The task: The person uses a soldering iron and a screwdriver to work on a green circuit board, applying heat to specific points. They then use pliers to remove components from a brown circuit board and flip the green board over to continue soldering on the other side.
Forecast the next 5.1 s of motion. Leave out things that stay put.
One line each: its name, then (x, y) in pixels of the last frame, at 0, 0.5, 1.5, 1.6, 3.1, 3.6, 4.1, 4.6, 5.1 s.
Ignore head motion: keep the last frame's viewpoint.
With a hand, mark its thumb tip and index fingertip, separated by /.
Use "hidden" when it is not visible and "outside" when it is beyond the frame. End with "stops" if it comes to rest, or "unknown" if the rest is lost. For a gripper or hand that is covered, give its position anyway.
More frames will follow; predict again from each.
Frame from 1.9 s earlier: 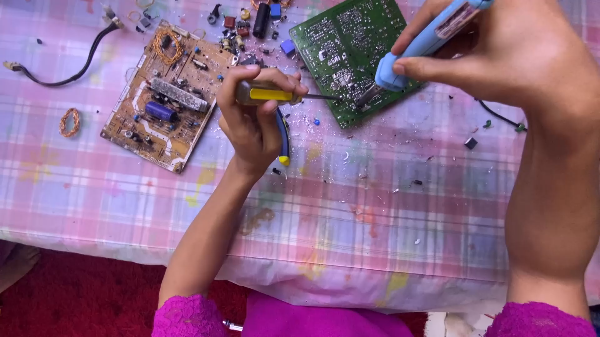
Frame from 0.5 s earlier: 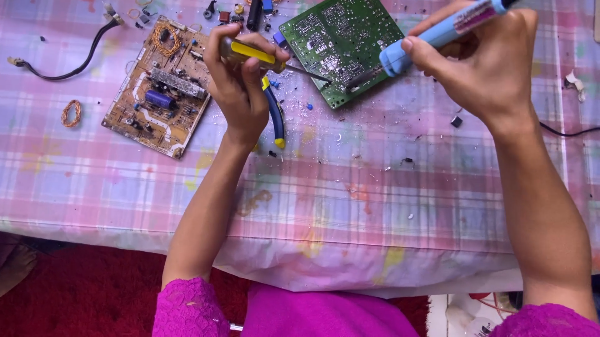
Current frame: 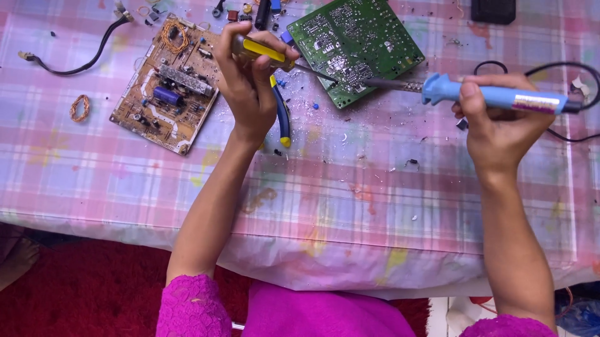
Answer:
blue soldering iron: (459, 92) (449, 106) (444, 122) (443, 121) (434, 132) (434, 132) (431, 134) (432, 131) (442, 124)
right hand: (468, 81)/(474, 84) (461, 97)/(463, 101) (459, 121)/(461, 123) (459, 122)/(460, 123) (438, 135)/(443, 132) (437, 135)/(444, 132) (435, 141)/(441, 138) (435, 137)/(441, 133) (453, 127)/(456, 125)

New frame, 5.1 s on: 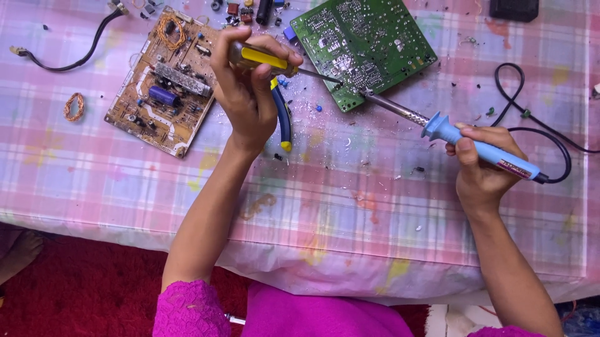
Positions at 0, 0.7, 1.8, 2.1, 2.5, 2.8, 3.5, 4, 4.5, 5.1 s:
blue soldering iron: (452, 134) (483, 118) outside stops
yellow-handled screwdriver: (279, 64) (290, 69) (299, 79) (363, 113) (509, 95) (518, 91) (558, 89) (550, 80) (492, 70) (434, 84)
square circuit board, green on one side and brown on the other: (363, 47) (363, 47) (363, 47) (363, 47) (363, 47) (368, 47) (371, 59) (338, 34) (345, 68) (343, 68)
left hand: (259, 63)/(251, 36) (272, 69)/(262, 40) (304, 86)/(280, 61) (367, 151)/(382, 155) (325, 65)/(333, 62) (328, 66)/(327, 75) (357, 42)/(365, 42) outside (338, 10)/outside (296, 72)/(302, 48)
right hand: (464, 139)/(467, 135) (505, 119)/(507, 120) (509, 44)/(516, 47) (363, 120)/(364, 77) (478, 80)/(484, 65) (498, 72)/(506, 53) (550, 71)/(557, 61) (541, 60)/(569, 55) (470, 63)/(491, 46) (422, 97)/(428, 62)

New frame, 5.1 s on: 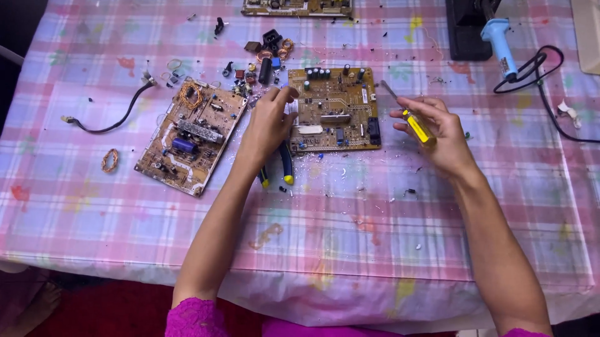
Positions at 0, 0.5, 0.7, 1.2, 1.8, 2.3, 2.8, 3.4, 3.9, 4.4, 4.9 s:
yellow-handled screwdriver: (408, 115) (409, 122) (402, 126) (388, 117) (380, 104) (381, 97) (379, 96) (419, 103) (395, 121) (395, 122) (383, 118)
square circuit board, green on one side and brown on the other: (333, 110) (339, 115) (338, 116) (339, 111) (334, 109) (338, 109) (335, 105) (336, 116) (336, 122) (338, 122) (332, 121)
left hand: (294, 116)/(297, 97) (299, 136)/(305, 115) (304, 131)/(305, 121) (304, 134)/(308, 136) (302, 135)/(307, 136) (303, 141)/(310, 141) (306, 140)/(309, 135) (303, 151)/(311, 157) (311, 151)/(309, 147) (325, 175)/(309, 149) (322, 158)/(311, 144)
right hand: (400, 126)/(400, 98) (404, 129)/(407, 100) (404, 140)/(397, 123) (396, 136)/(389, 125) (391, 124)/(385, 121) (393, 110)/(386, 110) (388, 114)/(378, 110) (422, 109)/(413, 98) (402, 127)/(393, 115) (396, 127)/(388, 115) (391, 129)/(383, 118)

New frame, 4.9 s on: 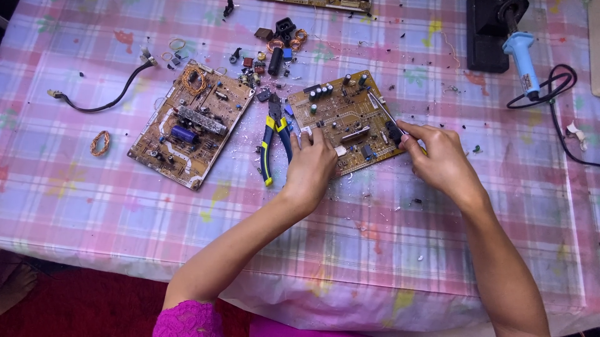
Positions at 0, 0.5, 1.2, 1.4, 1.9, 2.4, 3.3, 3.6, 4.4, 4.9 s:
yellow-handled screwdriver: (397, 124) (385, 120) (386, 115) (387, 115) (395, 115) (406, 90) (411, 115) (429, 132) stops
blue and yellow cutting pliers: (276, 132) (276, 132) (276, 132) (276, 132) (276, 132) (276, 132) (276, 132) (276, 132) (266, 136) (329, 114)
left hand: (329, 161)/(318, 145) (334, 173)/(316, 147) (330, 163)/(318, 144) (329, 162)/(318, 146) (337, 173)/(320, 137) (321, 156)/(321, 138) (315, 165)/(316, 144) (322, 162)/(317, 153) (255, 164)/(239, 149) (321, 52)/(309, 33)
right hand: (404, 137)/(396, 124) (394, 135)/(385, 125) (398, 142)/(386, 128) (397, 140)/(391, 126) (404, 135)/(398, 119) (433, 94)/(410, 89) (415, 120)/(411, 105) (301, 135)/(292, 144) (281, 146)/(279, 151) (290, 158)/(306, 144)

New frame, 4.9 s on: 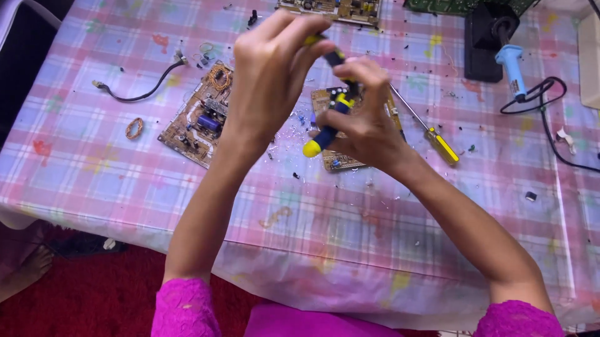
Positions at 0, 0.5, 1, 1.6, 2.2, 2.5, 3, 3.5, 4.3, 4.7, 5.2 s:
blue and yellow cutting pliers: (339, 94) (416, 87) (435, 68) (418, 72) (414, 77) (434, 77) (426, 75) (424, 76) (440, 81) (446, 73) (424, 75)
left hand: (336, 39)/(327, 25) (359, 72)/(358, 61) (334, 124)/(332, 117) (324, 137)/(320, 122) (323, 141)/(322, 119) (324, 143)/(321, 113) (323, 144)/(321, 112) (323, 145)/(321, 112) (331, 143)/(324, 112) stops
right hand: (305, 131)/(318, 121) (412, 104)/(395, 63) (448, 61)/(456, 18) (419, 84)/(430, 20) (412, 64)/(412, 35) (441, 57)/(463, 23) (428, 78)/(434, 19) (426, 78)/(431, 23) (452, 62)/(479, 28) (464, 42)/(467, 37) (425, 48)/(425, 23)

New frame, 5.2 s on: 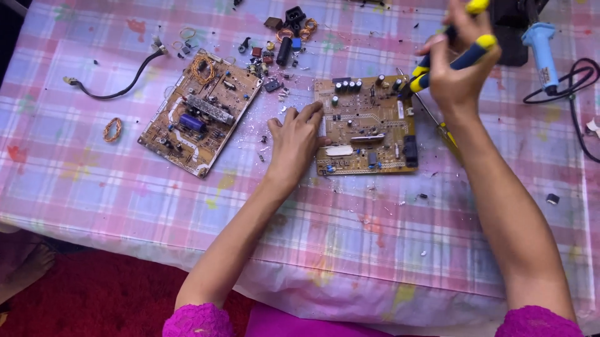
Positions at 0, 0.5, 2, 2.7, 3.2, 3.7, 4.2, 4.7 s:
blue and yellow cutting pliers: (439, 64) (461, 69) (459, 61) (434, 63) (431, 65) (431, 63) (449, 63) (466, 81)
left hand: (329, 143)/(321, 108) (336, 144)/(327, 112) (337, 143)/(325, 115) (337, 144)/(325, 117) (337, 145)/(325, 116) (337, 144)/(325, 116) (339, 143)/(325, 116) (352, 144)/(342, 117)
right hand: (441, 32)/(442, 0) (478, 37)/outside (485, 25)/outside (433, 60)/(437, 0) (437, 67)/(436, 1) (432, 58)/(435, 4) (457, 59)/outside (469, 84)/(516, 17)

